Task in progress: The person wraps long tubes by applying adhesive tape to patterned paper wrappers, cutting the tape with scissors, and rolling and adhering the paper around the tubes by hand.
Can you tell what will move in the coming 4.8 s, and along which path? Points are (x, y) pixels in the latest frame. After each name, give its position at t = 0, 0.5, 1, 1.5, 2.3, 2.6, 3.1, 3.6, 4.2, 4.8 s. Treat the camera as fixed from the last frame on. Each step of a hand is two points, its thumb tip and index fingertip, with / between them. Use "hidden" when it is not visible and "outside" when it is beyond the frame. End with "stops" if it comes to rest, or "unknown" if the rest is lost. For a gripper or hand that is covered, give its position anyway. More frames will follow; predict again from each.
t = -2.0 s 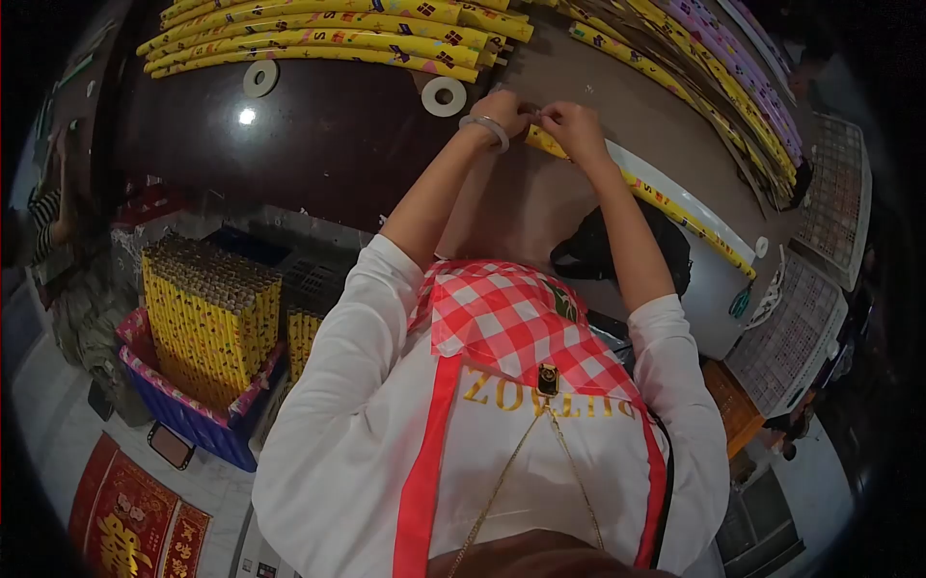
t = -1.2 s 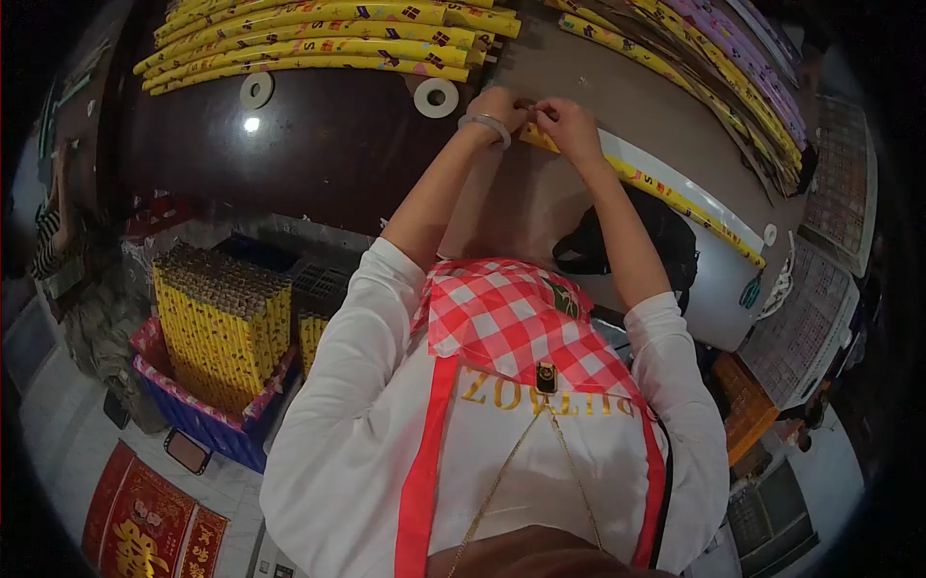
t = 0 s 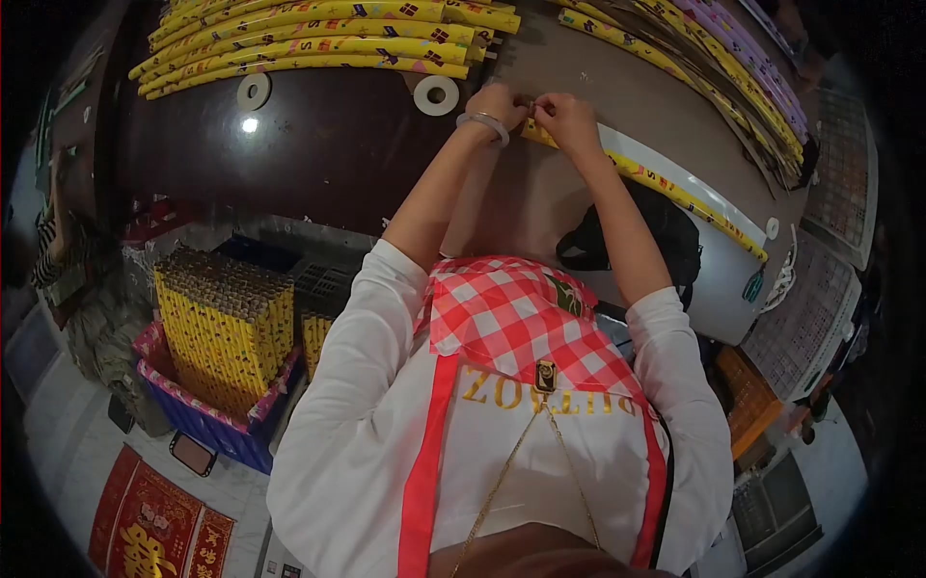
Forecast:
white tape backing strip: hidden hidden (537, 108) (599, 130) hidden hidden (644, 159) (720, 203) (724, 239) (726, 246)
left hand: (527, 111)/(522, 106) (523, 110)/(520, 105) (526, 110)/(522, 110) (525, 111)/(522, 106) (511, 110)/(507, 104) (509, 124)/(511, 113) (601, 150)/(601, 132) (603, 158)/(594, 142) (601, 157)/(595, 142) (608, 168)/(611, 154)
right hand: (538, 109)/(541, 105) (537, 108)/(540, 108) (543, 110)/(549, 107) (615, 137)/(617, 136) (696, 191)/(699, 187) (700, 199)/(702, 191) (638, 152)/(645, 149) (730, 208)/(734, 208) (763, 243)/(774, 237) (688, 71)/(694, 66)

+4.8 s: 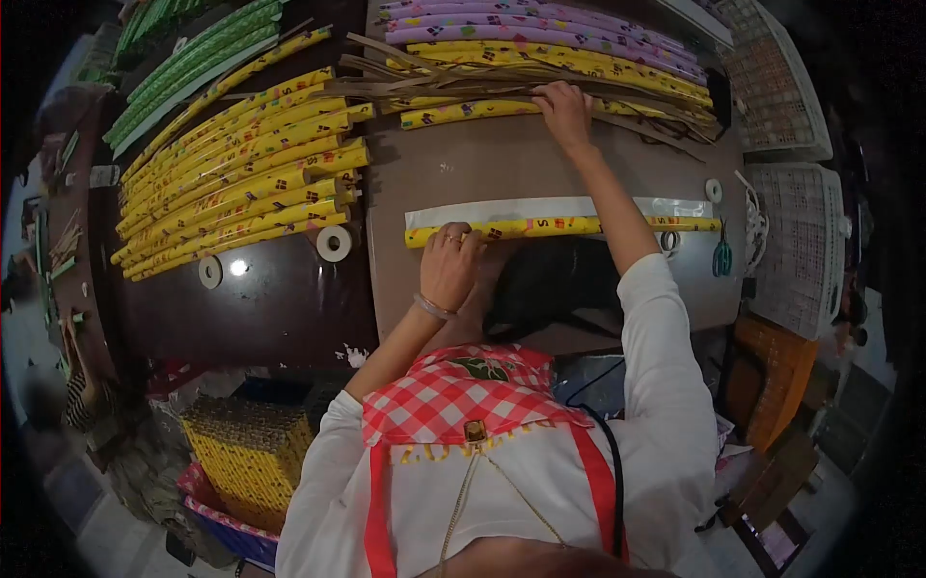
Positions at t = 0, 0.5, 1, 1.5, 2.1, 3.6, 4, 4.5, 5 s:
brown cardboard strip: hidden hidden hidden hidden (486, 62) (565, 388) (640, 497) (599, 348) (585, 286)
left hand: (480, 249)/(477, 236) (471, 264)/(471, 246) (464, 252)/(462, 236) (442, 289)/(439, 278) (424, 288)/(421, 275) (402, 355)/(413, 340) (452, 375)/(461, 371) (461, 345)/(464, 335) (430, 293)/(431, 284)
right hand: (534, 101)/(539, 91) (458, 74)/(467, 61) (508, 52)/(510, 49) (422, 72)/(421, 66) (391, 46)/(399, 50) (523, 383)/(524, 383) (653, 496)/(657, 483) (519, 333)/(518, 311) (506, 279)/(507, 274)

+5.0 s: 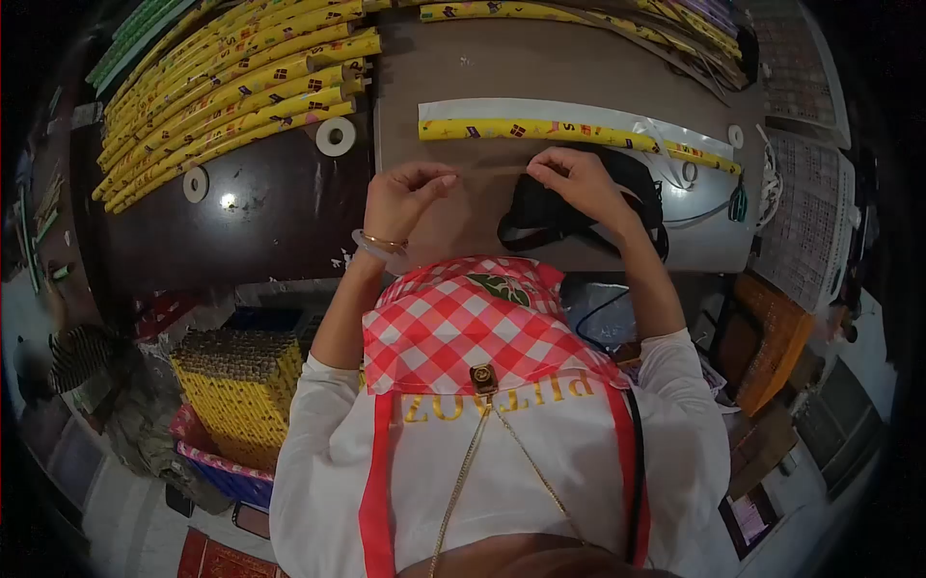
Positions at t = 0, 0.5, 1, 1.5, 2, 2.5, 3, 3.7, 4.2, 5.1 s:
brown cardboard strip: (622, 188) (602, 108) (587, 107) stops
left hand: (449, 180)/(450, 172) (419, 114)/(413, 109) (416, 114)/(407, 115) stops
right hand: (535, 173)/(534, 169) (563, 109)/(564, 111) (553, 108)/(559, 110) (548, 104)/(556, 109) (548, 104)/(556, 107) (581, 110)/(584, 111) (575, 110)/(581, 111) (576, 109)/(583, 110) (545, 105)/(555, 103) (536, 107)/(547, 103)

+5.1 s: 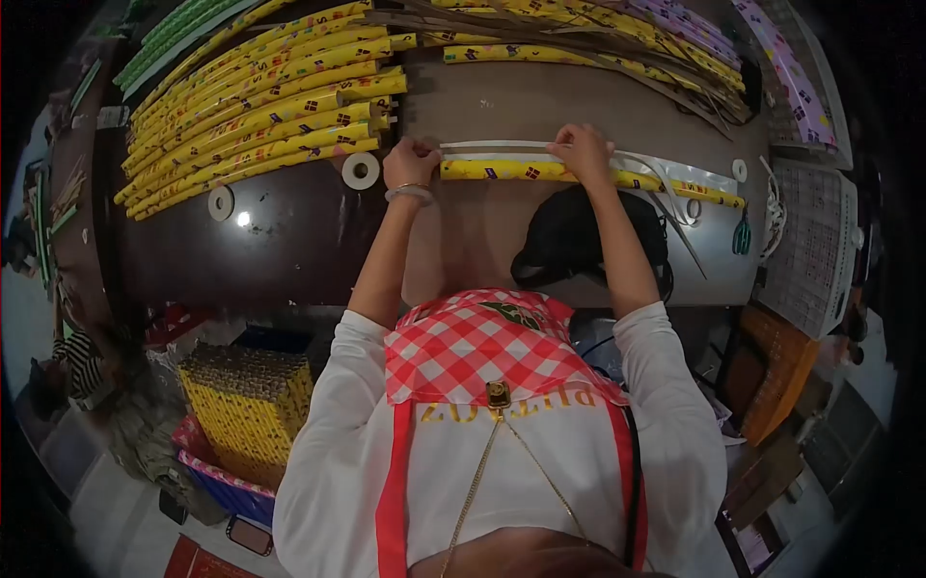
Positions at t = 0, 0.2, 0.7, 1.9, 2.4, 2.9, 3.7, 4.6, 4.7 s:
brown cardboard strip: (602, 152) (600, 150) (605, 156) (631, 155) (615, 150) (624, 157) stops
white tape backing strip: (686, 211) (686, 211) (686, 211) (686, 211) (686, 211) (686, 211) (740, 177) (730, 165) (730, 165)
left hand: (437, 154)/(426, 152) (438, 153)/(424, 152) (438, 153)/(415, 154) (473, 142)/(465, 135) (455, 136)/(453, 122) (593, 151)/(588, 146) stops
right hand: (550, 150)/(560, 145) (524, 147)/(535, 142) (616, 193)/(622, 195) (625, 300)/(630, 298) (683, 208)/(685, 206) (657, 164)/(660, 169) (753, 177)/(756, 172) (687, 172)/(686, 174) (686, 173)/(684, 176)

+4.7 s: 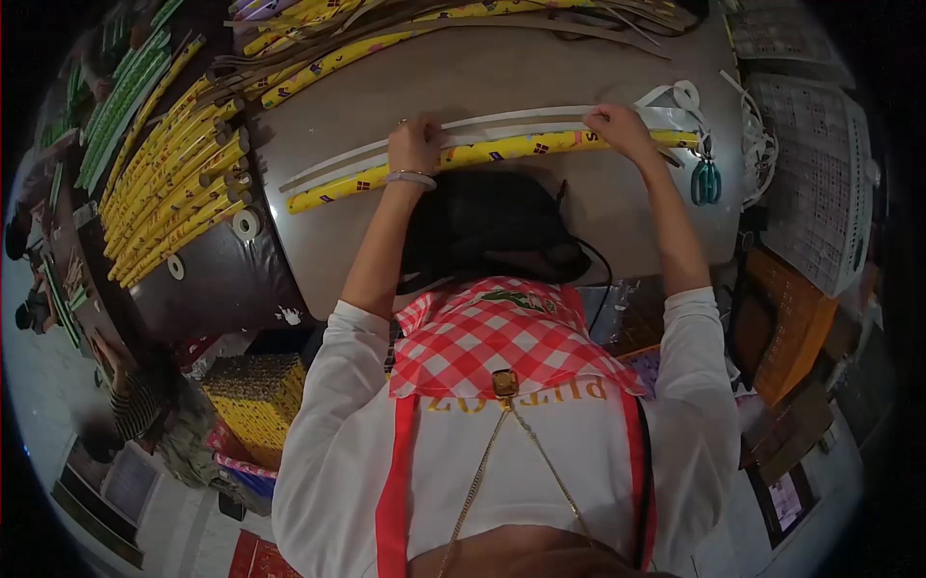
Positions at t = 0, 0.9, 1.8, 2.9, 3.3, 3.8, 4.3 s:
brown cardboard strip: (488, 123) (488, 124) (489, 123) (508, 120) (506, 121) (503, 118) (487, 122)
right hand: (587, 118)/(592, 121) (586, 113)/(594, 112) (587, 118)/(593, 117) (582, 116)/(579, 108) (559, 135)/(560, 119) (485, 154)/(489, 141) (486, 152)/(489, 138)

